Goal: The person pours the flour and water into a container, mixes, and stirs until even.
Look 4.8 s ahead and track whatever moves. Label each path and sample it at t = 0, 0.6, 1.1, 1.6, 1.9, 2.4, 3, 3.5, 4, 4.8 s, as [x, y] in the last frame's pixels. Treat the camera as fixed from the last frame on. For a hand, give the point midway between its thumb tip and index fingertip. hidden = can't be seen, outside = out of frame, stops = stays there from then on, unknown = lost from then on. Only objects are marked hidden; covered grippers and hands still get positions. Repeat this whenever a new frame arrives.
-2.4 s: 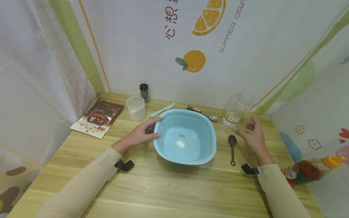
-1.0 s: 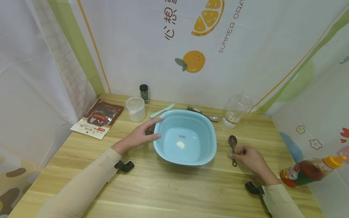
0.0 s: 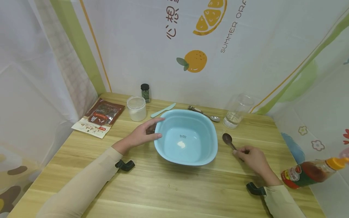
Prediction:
dark brown spoon: [231, 144] [230, 141] [230, 135] [227, 123] [220, 121] [208, 124] [200, 130] [199, 133] [199, 134] [197, 131]
right hand: [236, 154] [239, 147] [240, 142] [238, 129] [230, 126] [218, 127] [210, 133] [206, 134] [205, 134] [198, 129]

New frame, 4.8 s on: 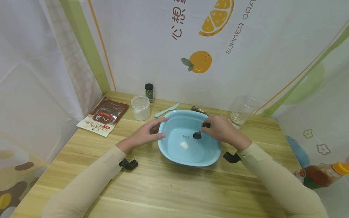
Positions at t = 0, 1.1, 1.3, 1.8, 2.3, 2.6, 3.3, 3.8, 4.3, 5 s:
dark brown spoon: [201, 132] [197, 140] [192, 139] [192, 136] [195, 138] [190, 136] [188, 145] [190, 144] stops
right hand: [202, 130] [199, 135] [196, 135] [197, 133] [197, 134] [194, 133] [192, 141] [193, 137] [193, 134] [191, 137]

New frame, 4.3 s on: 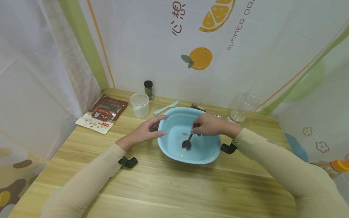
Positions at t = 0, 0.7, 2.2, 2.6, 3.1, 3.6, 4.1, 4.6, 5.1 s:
dark brown spoon: [190, 139] [188, 140] [188, 143] [193, 131] [189, 138] [192, 127] [192, 135] [187, 137] [189, 131]
right hand: [193, 131] [191, 135] [191, 135] [195, 127] [190, 135] [194, 124] [195, 130] [191, 134] [191, 129]

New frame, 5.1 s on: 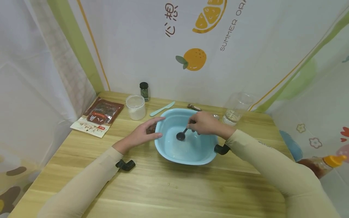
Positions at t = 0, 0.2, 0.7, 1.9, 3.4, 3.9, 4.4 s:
dark brown spoon: [185, 131] [188, 137] [190, 143] [188, 140] [189, 132] [192, 133] [187, 132]
right hand: [187, 130] [191, 133] [193, 136] [191, 135] [193, 129] stops

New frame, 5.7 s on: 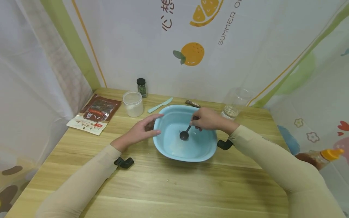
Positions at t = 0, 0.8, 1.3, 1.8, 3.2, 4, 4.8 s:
dark brown spoon: [188, 130] [184, 136] [185, 131] [184, 128] [175, 136] [174, 131] [174, 132]
right hand: [192, 126] [190, 130] [189, 126] [187, 126] [178, 131] stops

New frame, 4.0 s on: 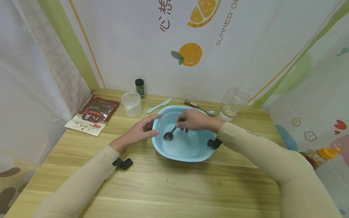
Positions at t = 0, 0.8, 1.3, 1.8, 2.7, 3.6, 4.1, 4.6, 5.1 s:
dark brown spoon: [173, 131] [173, 132] [186, 130] [191, 128] [191, 130] [196, 123] [174, 139] [193, 124] [175, 137]
right hand: [177, 127] [177, 129] [189, 125] [194, 121] [194, 124] [197, 120] [176, 132] [193, 120] [178, 131]

